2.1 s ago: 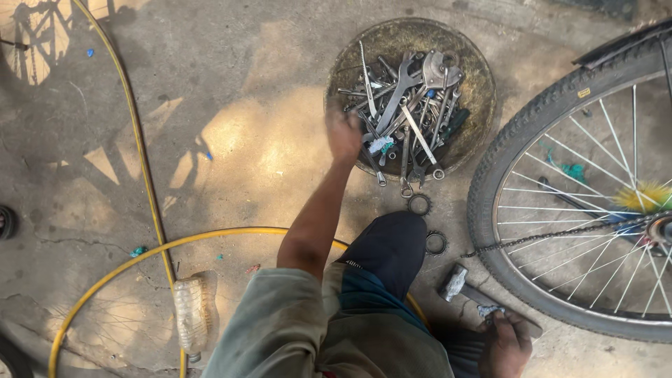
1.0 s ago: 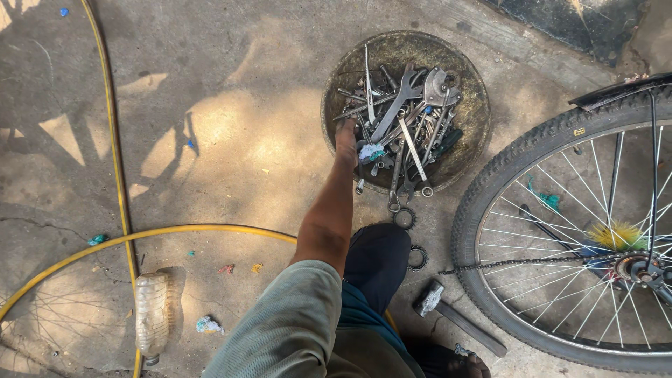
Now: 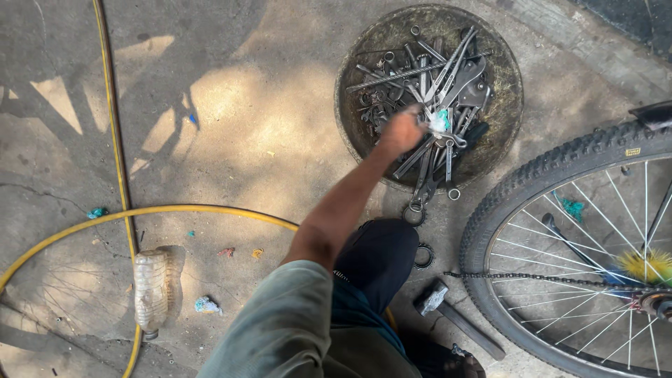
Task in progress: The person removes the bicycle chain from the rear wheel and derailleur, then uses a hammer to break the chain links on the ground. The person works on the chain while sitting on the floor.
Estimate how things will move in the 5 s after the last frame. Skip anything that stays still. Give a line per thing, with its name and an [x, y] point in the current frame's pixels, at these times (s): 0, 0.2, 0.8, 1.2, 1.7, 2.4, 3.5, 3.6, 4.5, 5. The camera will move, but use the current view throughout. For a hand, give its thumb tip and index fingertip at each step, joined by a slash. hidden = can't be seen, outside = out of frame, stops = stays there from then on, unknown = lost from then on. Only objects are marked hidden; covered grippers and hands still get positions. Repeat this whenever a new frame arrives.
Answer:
left hand: [432, 122]/[419, 102] [369, 115]/[366, 110] [411, 150]/[397, 144] [406, 155]/[393, 150] [379, 134]/[375, 134] [387, 152]/[389, 126] [384, 153]/[374, 142] [391, 152]/[374, 141] [389, 140]/[384, 143] [390, 124]/[389, 127]
right hand: [479, 337]/[474, 335] [474, 347]/[469, 343] [471, 351]/[466, 349] [470, 353]/[465, 350] [470, 354]/[467, 350] [469, 354]/[466, 353] [466, 353]/[461, 348] [466, 354]/[463, 349] [465, 356]/[461, 350] [465, 359]/[461, 354]

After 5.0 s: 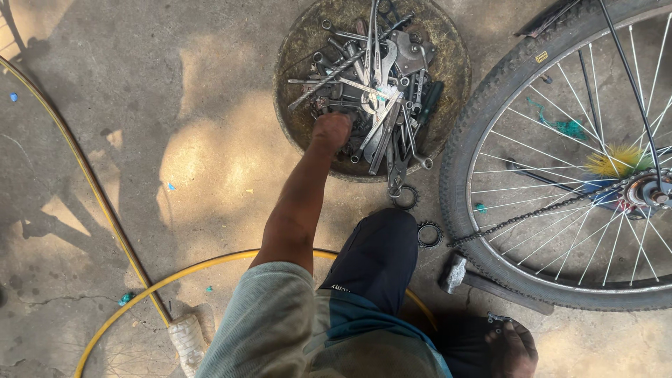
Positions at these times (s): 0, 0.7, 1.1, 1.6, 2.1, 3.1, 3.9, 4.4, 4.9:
short piece of chain: [498, 319] [497, 318] [491, 326] [546, 317] [552, 324] [571, 325] stops
round metal tool pan: [373, 87] [373, 87] [373, 87] [373, 87] [373, 87] [373, 87] [339, 84] [325, 93] [341, 96]
pile of steel wrenches: [376, 92] [376, 92] [376, 92] [376, 92] [376, 92] [376, 92] [346, 89] [326, 106] [351, 109]
left hand: [351, 116]/[353, 118] [350, 120]/[348, 124] [347, 119]/[346, 118] [395, 169]/[388, 165] [525, 290]/[522, 284] [478, 159]/[479, 108] [344, 163]/[346, 155] [339, 169]/[333, 153] [445, 177]/[456, 137]
right hand: [512, 317]/[507, 314] [511, 317]/[506, 312] [504, 328]/[499, 321] [546, 316]/[546, 312] [558, 324]/[556, 320] unknown

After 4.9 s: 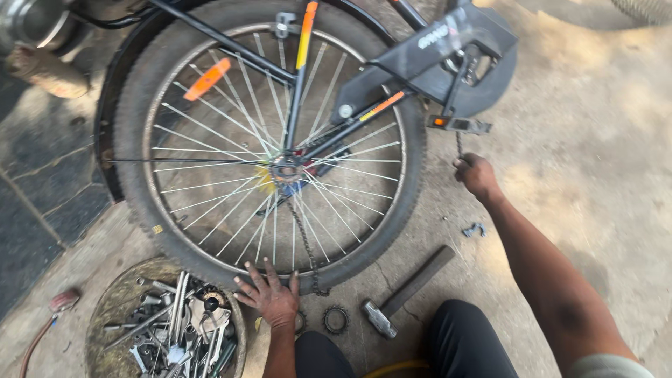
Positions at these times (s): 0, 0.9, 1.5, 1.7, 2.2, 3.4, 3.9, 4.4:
short piece of chain: [474, 229] [474, 229] [474, 229] [474, 229] [474, 229] [480, 233] [483, 233] [486, 239]
long bicycle chain: [304, 242] [301, 217] [311, 232] [329, 231] [407, 189] [383, 212] stops
left hand: [297, 268]/[263, 250] [300, 245]/[287, 235] [310, 262]/[309, 260] [344, 264]/[345, 258] [423, 195]/[425, 192] [443, 236]/[433, 228] [456, 243]/[458, 226] [449, 264]/[447, 245]
right hand: [453, 155]/[453, 159] [450, 194]/[451, 196] [454, 165]/[453, 173] [461, 175]/[458, 181] [456, 170]/[446, 179] [472, 241]/[478, 239] [478, 242]/[481, 237] [483, 251]/[486, 245]

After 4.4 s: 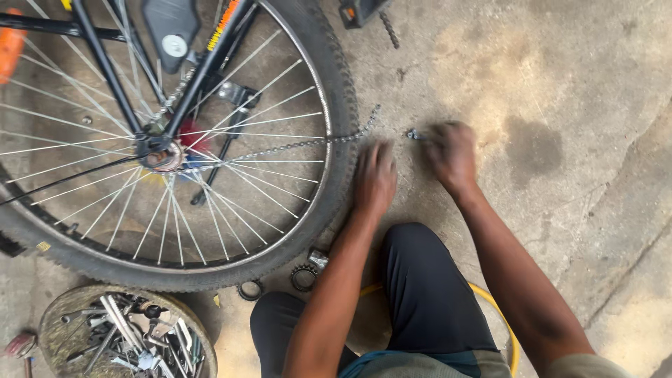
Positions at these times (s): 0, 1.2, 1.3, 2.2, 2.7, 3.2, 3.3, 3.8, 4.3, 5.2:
metal hammer with dark handle: [320, 257] [437, 170] [433, 164] [470, 175] [480, 194] [490, 175] stops
black sprocket ring: [250, 289] [250, 289] [250, 289] [250, 289] [240, 287] [244, 284] [238, 284] [233, 278] [282, 235] [410, 125]
left hand: [394, 166]/[388, 145] [418, 138]/[416, 129] [419, 139]/[417, 132] [411, 158]/[413, 143] [283, 269]/[271, 267] [266, 285]/[263, 279] [269, 276]/[262, 271] [256, 266]/[222, 269] [251, 300]/[265, 286] [398, 134]/[395, 129]
right hand: [426, 143]/[429, 135] [455, 176]/[472, 155] [455, 172]/[472, 154] [494, 164]/[494, 156] [490, 161]/[491, 159] [475, 167]/[491, 167] [473, 169]/[487, 170] [472, 168]/[486, 168] [470, 167]/[487, 168] [461, 173]/[480, 174]

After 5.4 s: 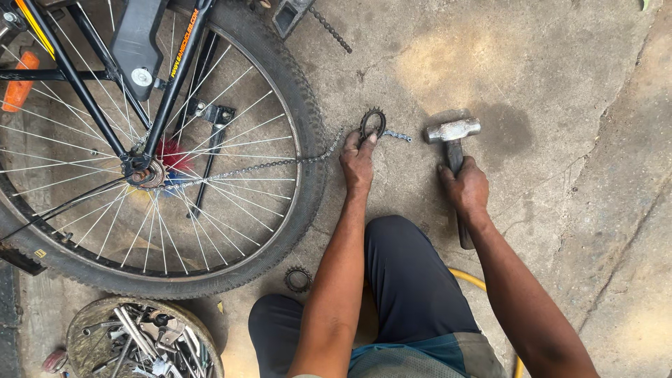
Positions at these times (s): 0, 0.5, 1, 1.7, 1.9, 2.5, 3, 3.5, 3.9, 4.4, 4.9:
metal hammer with dark handle: [457, 166] [459, 166] [459, 162] [460, 163] [461, 162] [432, 144] [483, 165] stops
short piece of chain: [396, 134] [396, 134] [396, 134] [396, 134] [396, 134] [396, 134] [396, 134] [385, 133] [393, 136] [381, 132] [398, 148]
black sprocket ring: [373, 125] [379, 129] [369, 125] [373, 124] [379, 128] [386, 131] [361, 123] [360, 124] [371, 126] [364, 123] [383, 135]
left hand: [374, 136]/[372, 132] [377, 140]/[374, 134] [371, 134]/[370, 132] [374, 135]/[372, 134] [378, 139]/[373, 131] [386, 142]/[380, 127] [366, 130]/[368, 125] [364, 133]/[368, 128] [374, 134]/[375, 131] [367, 131]/[370, 126] [385, 141]/[383, 139]
right hand: [439, 166]/[458, 166] [440, 169]/[454, 168] [440, 164]/[457, 156] [441, 160]/[458, 158] [446, 157]/[457, 156] [431, 161]/[445, 149] [412, 150]/[421, 127] [387, 136]/[392, 126] [398, 143]/[405, 130] [379, 133]/[387, 127] [424, 160]/[429, 148]

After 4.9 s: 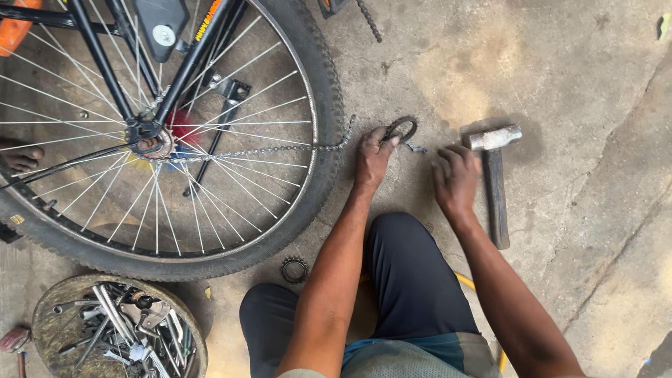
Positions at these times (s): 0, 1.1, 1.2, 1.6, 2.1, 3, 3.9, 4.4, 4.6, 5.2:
metal hammer with dark handle: [495, 173] [492, 173] [495, 173] [472, 178] [486, 186] [492, 193] stops
black sprocket ring: [400, 130] [404, 140] [407, 141] [408, 143] [404, 134] [406, 127] [406, 130] [402, 136] [403, 135] [400, 129]
right hand: [434, 160]/[440, 149] [472, 187]/[502, 177] [478, 184]/[498, 178] [463, 190]/[479, 170] [478, 199]/[493, 188] [418, 118]/[418, 112] [420, 121]/[419, 115] [416, 128]/[416, 120] [417, 130]/[418, 123] [414, 123]/[415, 115]

